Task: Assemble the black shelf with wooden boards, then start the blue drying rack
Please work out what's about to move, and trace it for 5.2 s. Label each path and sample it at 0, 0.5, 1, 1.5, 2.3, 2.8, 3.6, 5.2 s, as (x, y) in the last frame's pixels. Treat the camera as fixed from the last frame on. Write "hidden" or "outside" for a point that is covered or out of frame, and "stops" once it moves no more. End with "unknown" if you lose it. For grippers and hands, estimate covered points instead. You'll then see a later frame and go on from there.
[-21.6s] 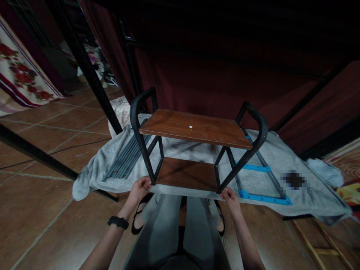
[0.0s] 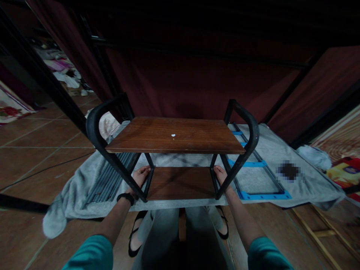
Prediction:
black metal shelf with wooden boards: (176, 146) (175, 145) (167, 145) (159, 147) (163, 146) (163, 146) (191, 145) (177, 144)

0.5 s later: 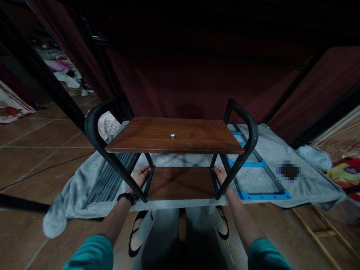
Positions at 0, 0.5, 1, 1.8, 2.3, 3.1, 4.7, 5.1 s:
black metal shelf with wooden boards: (175, 146) (167, 145) (160, 147) (163, 146) (163, 146) (192, 145) (177, 144) (176, 144)

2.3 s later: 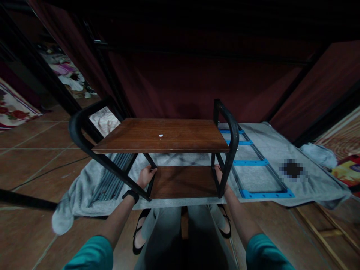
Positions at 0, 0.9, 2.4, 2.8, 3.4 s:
black metal shelf with wooden boards: (165, 146) (193, 145) (178, 144) (177, 144) (175, 144)

